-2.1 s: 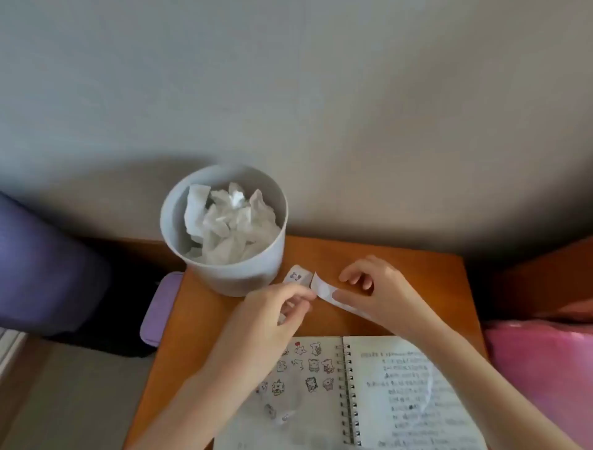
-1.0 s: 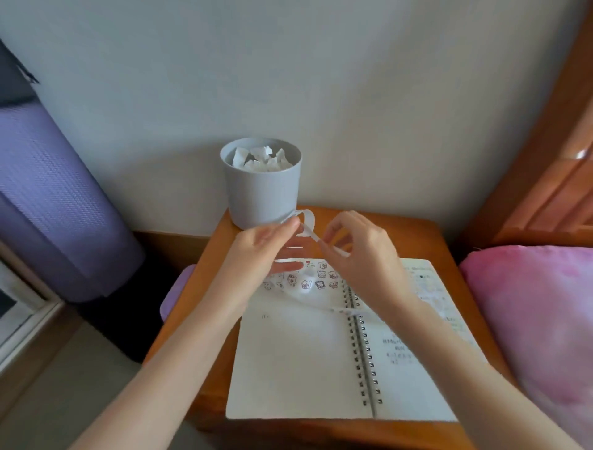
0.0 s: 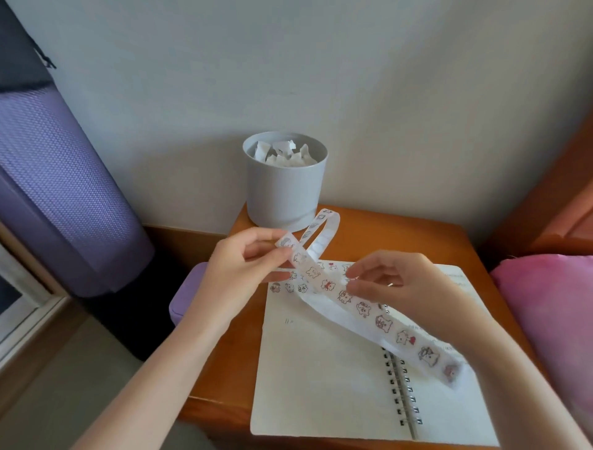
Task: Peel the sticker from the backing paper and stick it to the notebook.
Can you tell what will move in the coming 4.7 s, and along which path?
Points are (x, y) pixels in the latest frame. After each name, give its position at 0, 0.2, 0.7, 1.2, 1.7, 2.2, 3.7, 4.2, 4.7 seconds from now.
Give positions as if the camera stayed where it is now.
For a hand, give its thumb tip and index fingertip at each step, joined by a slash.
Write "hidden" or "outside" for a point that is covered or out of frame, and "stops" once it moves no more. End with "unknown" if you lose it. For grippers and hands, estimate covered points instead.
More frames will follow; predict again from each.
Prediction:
long white sticker backing strip: (357, 304) (370, 301) (361, 320) (339, 253) (324, 262) (307, 282) (344, 227) (335, 230) (313, 254)
small round cartoon sticker: hidden hidden hidden hidden hidden (295, 250) (312, 260) (311, 260) (284, 308)
left hand: (290, 248)/(292, 237) (291, 251)/(290, 240) (306, 268)/(306, 241) (315, 267)/(318, 257) (319, 276)/(320, 264) (300, 253)/(305, 249) (320, 273)/(315, 261) (309, 268)/(304, 263) (281, 248)/(280, 248)
right hand: (342, 287)/(343, 278) (356, 276)/(355, 270) (350, 258)/(348, 251) (331, 272)/(331, 239) (334, 254)/(324, 245) (314, 254)/(315, 257) (316, 252)/(312, 258) (315, 257)/(307, 265) (287, 305)/(289, 307)

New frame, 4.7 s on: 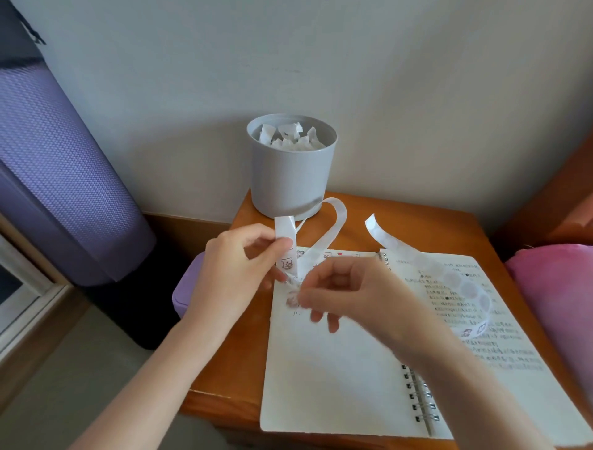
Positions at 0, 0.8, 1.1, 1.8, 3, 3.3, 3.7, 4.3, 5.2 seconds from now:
long white sticker backing strip: (322, 243) (315, 232) (312, 236) (311, 238) (308, 238) (311, 236) (317, 258) (317, 245) (303, 265)
small round cartoon sticker: (294, 301) (290, 289) (281, 289) stops
left hand: (289, 237)/(287, 237) (275, 242)/(277, 242) (276, 244)/(280, 246) (277, 248)/(280, 249) (275, 246)/(278, 250) (276, 239)/(277, 245) (276, 238)/(275, 245) (281, 235)/(285, 239) (292, 237)/(302, 252)
right hand: (297, 298)/(299, 300) (290, 281)/(292, 285) (282, 282)/(284, 287) (281, 283)/(283, 288) (282, 279)/(293, 279) (314, 246)/(317, 255) (354, 265)/(343, 243) (338, 236)/(322, 225) (304, 251)/(299, 243)

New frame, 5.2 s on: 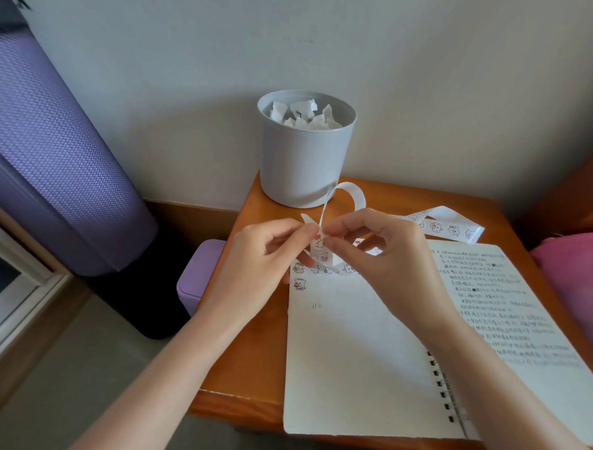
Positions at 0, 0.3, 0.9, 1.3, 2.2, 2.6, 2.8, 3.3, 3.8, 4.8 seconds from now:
long white sticker backing strip: (324, 255) (326, 256) (326, 260) (323, 262) (341, 234) (340, 234) (341, 234) (342, 232) (344, 228) (334, 216)
small round cartoon sticker: (318, 238) (320, 241) (319, 247) (317, 251) (317, 282) stops
left hand: (313, 225)/(324, 241) (316, 229)/(326, 240) (316, 230)/(323, 242) (316, 233)/(322, 243) (300, 230)/(305, 233) (299, 230)/(307, 235) (300, 231)/(308, 235) (299, 234)/(306, 237) (301, 234)/(309, 238) (303, 213)/(312, 229)
right hand: (325, 240)/(321, 232) (328, 240)/(324, 232) (327, 244)/(324, 241) (322, 246)/(324, 245) (318, 275)/(320, 277) (316, 276)/(320, 279) (317, 278)/(318, 280) (318, 277)/(320, 281) (317, 278)/(327, 266) (329, 244)/(331, 246)

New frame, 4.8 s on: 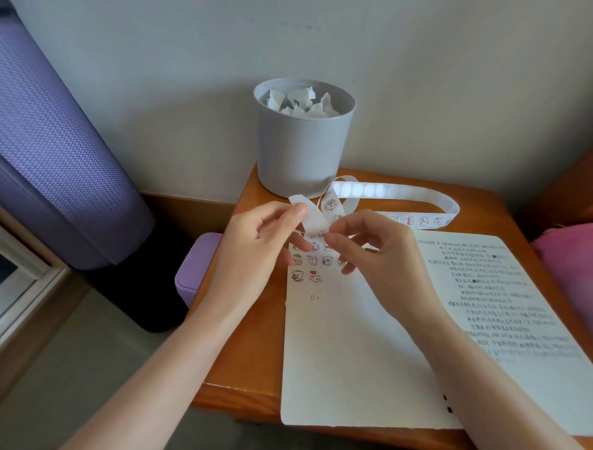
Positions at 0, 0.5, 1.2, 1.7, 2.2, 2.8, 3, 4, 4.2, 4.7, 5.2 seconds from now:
long white sticker backing strip: (332, 206) (339, 203) (340, 204) (342, 205) (343, 210) (342, 211) (342, 211) (340, 211) (341, 210) (340, 206) (346, 205)
small round cartoon sticker: hidden (322, 228) (324, 237) (320, 242) (335, 273) stops
left hand: (300, 203)/(309, 219) (317, 226)/(320, 219) (321, 227)/(328, 223) (311, 226)/(318, 227) (302, 224)/(311, 226) (302, 227)/(310, 227) (301, 228)/(309, 228) (303, 228)/(309, 229) (303, 228)/(309, 229) (298, 208)/(308, 211) (319, 222)/(327, 225)
right hand: (326, 235)/(329, 237) (329, 226)/(333, 217) (328, 232)/(327, 229) (323, 240)/(326, 240) (336, 269)/(337, 272) (332, 269)/(333, 271) (331, 270)/(332, 273) (324, 266)/(342, 264) (334, 262)/(343, 262) (325, 244)/(329, 236) (336, 232)/(338, 233)

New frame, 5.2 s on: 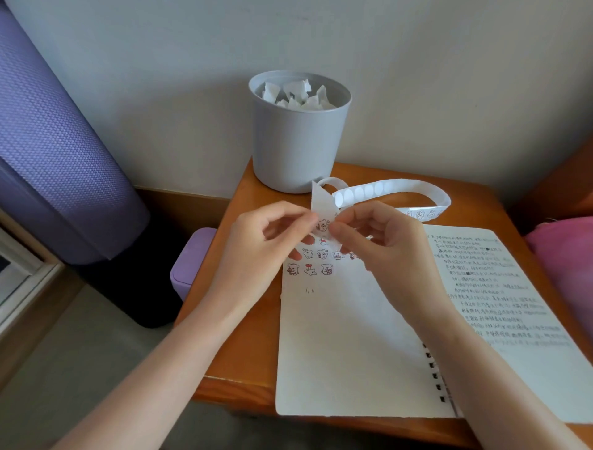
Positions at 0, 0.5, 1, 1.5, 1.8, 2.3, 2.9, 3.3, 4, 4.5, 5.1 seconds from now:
small round cartoon sticker: (322, 225) (324, 232) (322, 239) (343, 269) stops
left hand: (314, 215)/(322, 218) (320, 224)/(325, 219) (316, 224)/(323, 227) (306, 223)/(314, 224) (304, 225)/(310, 224) (304, 225)/(309, 224) (305, 227)/(312, 227) (305, 228)/(313, 228) (305, 209)/(314, 214) (320, 215)/(329, 224) (324, 229)/(330, 228)
right hand: (331, 225)/(333, 225) (329, 231)/(327, 225) (328, 236)/(329, 236) (343, 263)/(345, 264) (346, 261)/(348, 265) (344, 261)/(345, 264) (344, 260)/(353, 251) (344, 252)/(351, 252) (335, 238)/(335, 233) (338, 232)/(339, 227) (335, 238)/(335, 233)

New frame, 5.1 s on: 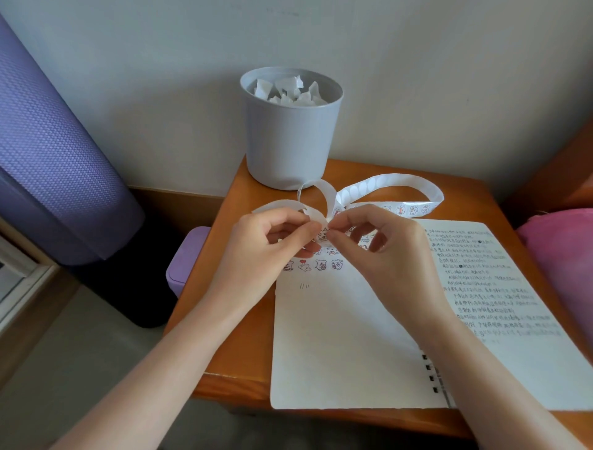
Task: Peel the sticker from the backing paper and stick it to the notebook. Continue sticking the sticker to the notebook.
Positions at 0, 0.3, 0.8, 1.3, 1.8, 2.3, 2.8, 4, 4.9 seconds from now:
small round cartoon sticker: (322, 234) (322, 238) (342, 254) (356, 262) stops
left hand: (317, 225)/(323, 224) (318, 226)/(324, 226) (306, 223)/(311, 226) (304, 228)/(311, 233) (305, 228)/(313, 234) (305, 229)/(313, 233) (306, 231)/(314, 236) (323, 226)/(329, 225) (326, 228)/(331, 230)
right hand: (328, 234)/(328, 228) (329, 237)/(330, 235) (343, 251)/(347, 251) (355, 252)/(358, 259) (354, 255)/(358, 259) (351, 255)/(357, 257) (352, 248)/(363, 247) (336, 230)/(336, 225) (336, 237)/(337, 236)

